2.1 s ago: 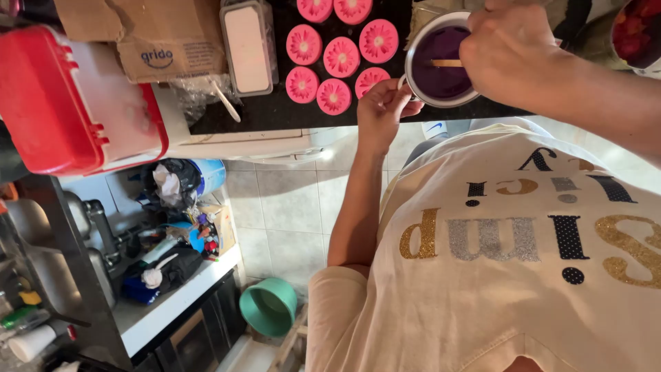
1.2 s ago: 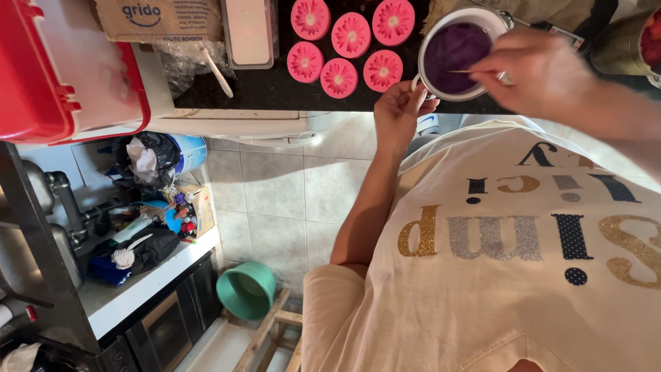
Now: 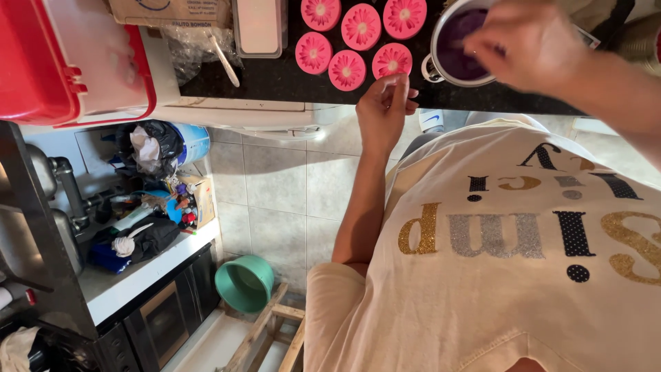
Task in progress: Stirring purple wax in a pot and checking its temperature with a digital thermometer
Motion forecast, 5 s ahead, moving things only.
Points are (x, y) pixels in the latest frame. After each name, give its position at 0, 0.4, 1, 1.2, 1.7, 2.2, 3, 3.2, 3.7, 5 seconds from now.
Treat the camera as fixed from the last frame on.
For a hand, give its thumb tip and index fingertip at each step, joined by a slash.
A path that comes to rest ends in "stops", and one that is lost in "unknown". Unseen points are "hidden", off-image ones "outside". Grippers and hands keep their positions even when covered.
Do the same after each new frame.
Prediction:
wooden stirring stick: (461, 44) (471, 38) (497, 47) (479, 53) (482, 52) (466, 60) (481, 68) (483, 28) (465, 57) (485, 67)
left hand: (404, 79)/(407, 81) (424, 79)/(424, 76) (425, 80)/(424, 76) (424, 78)/(423, 76) (421, 77)/(421, 77) (420, 77)/(422, 77) (416, 68)/(419, 71) (425, 67)/(422, 68) (429, 71)/(426, 70) (430, 72)/(427, 70)
right hand: (466, 41)/(464, 44) (475, 32)/(469, 25) (513, 31)/(511, 39) (488, 48)/(488, 44) (502, 37)/(497, 41) (475, 57)/(479, 69) (489, 68)/(486, 70) (487, 27)/(486, 30) (470, 63)/(472, 62) (483, 69)/(483, 70)

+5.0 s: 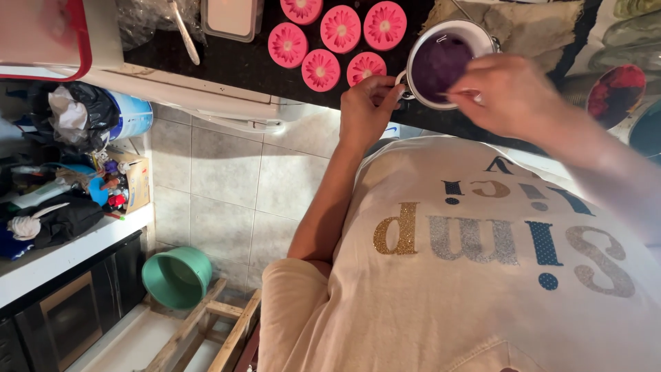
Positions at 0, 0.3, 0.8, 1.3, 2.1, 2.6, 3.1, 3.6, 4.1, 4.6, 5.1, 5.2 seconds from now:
wooden stirring stick: (452, 93) (441, 61) (460, 80) (464, 73) (454, 85) (455, 57) (453, 90) (474, 58) (444, 78) (454, 74) (445, 76) (451, 60)
right hand: (451, 95)/(450, 95) (453, 59)/(448, 68) (470, 74)/(467, 81) (477, 72)/(471, 75) (463, 83)/(455, 90) (461, 63)/(456, 66) (460, 92)/(458, 90) (490, 63)/(499, 79) (454, 81)/(451, 83) (464, 74)/(459, 77) (457, 78)/(455, 78) (460, 64)/(455, 61)

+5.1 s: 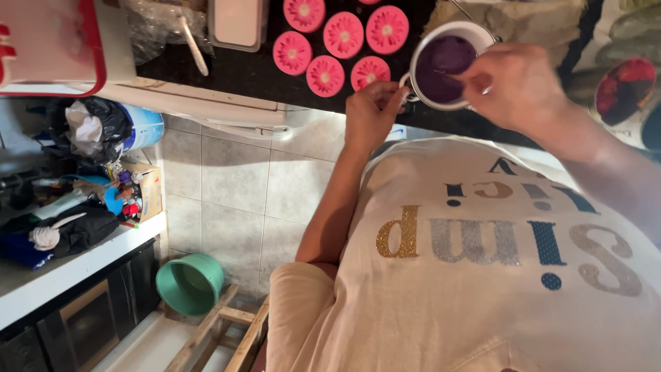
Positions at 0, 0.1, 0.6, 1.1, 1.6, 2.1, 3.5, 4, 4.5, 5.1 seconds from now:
wooden stirring stick: (450, 76) (456, 60) (447, 68) (464, 61) (444, 68) hidden hidden (453, 89) (459, 80) (468, 68)
black digital probe thermometer: hidden hidden hidden hidden hidden (523, 68) (617, 42) (554, 28) (445, 12) (433, 23)
left hand: (406, 90)/(403, 92) (406, 91)/(402, 92) (406, 90)/(402, 92) (404, 91)/(402, 92) (445, 81)/(451, 47) (433, 55)/(439, 48) (446, 54)/(445, 54) (450, 83)/(448, 74) (474, 46)/(467, 40) (443, 37)/outside
right hand: (463, 77)/(460, 77) (466, 64)/(460, 61) (462, 69)/(455, 71) (475, 61)/(469, 63) (458, 67)/(449, 61) (530, 45)/(545, 71) (620, 36)/(601, 31) (543, 22)/(545, 26) (463, 23)/(485, 28) (474, 65)/(481, 61)

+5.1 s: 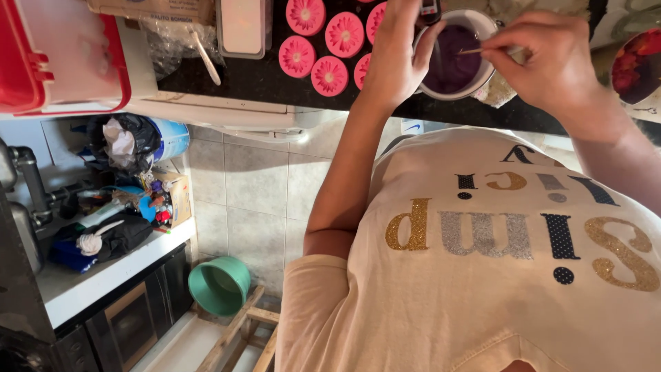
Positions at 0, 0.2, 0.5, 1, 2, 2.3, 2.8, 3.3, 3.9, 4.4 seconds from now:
wooden stirring stick: (470, 52) (462, 38) (470, 45) (463, 73) (480, 65) (471, 73) (452, 64) (477, 64) (464, 53) (474, 66)
black digital probe thermometer: (430, 9) (426, 11) (419, 11) (417, 12) stops
right hand: (477, 48)/(483, 43) (470, 39)/(475, 35) (478, 36)/(486, 37) (474, 62)/(473, 68) (484, 58)/(480, 66) (479, 62)/(479, 69) (470, 58)/(467, 67) (485, 59)/(480, 67) (483, 53)/(479, 62) (482, 61)/(479, 66)

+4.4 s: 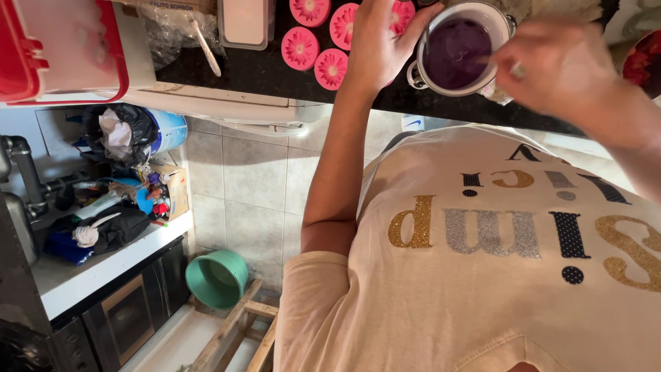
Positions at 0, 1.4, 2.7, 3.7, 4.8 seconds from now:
wooden stirring stick: (484, 59) (488, 50) (472, 46) (460, 69) (466, 41)
right hand: (493, 53)/(489, 59) (490, 44)/(488, 49) (482, 43)/(480, 51) (484, 51)/(477, 62) (489, 42)/(482, 48)

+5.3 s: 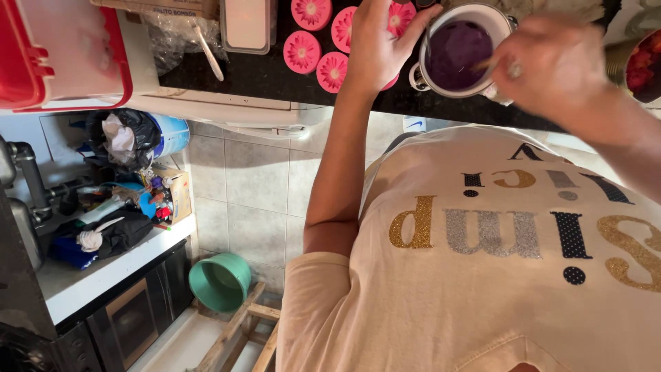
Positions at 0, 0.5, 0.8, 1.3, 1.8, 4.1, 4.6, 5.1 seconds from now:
wooden stirring stick: (482, 64) (457, 63) (460, 69) (484, 33) (474, 34) (488, 36) stops
right hand: (497, 42)/(497, 50) (484, 54)/(474, 59) (482, 60)/(471, 65) (505, 27)/(497, 27) (495, 24)/(492, 29) (499, 40)/(495, 41) (499, 39)/(496, 47) (497, 43)/(496, 47)

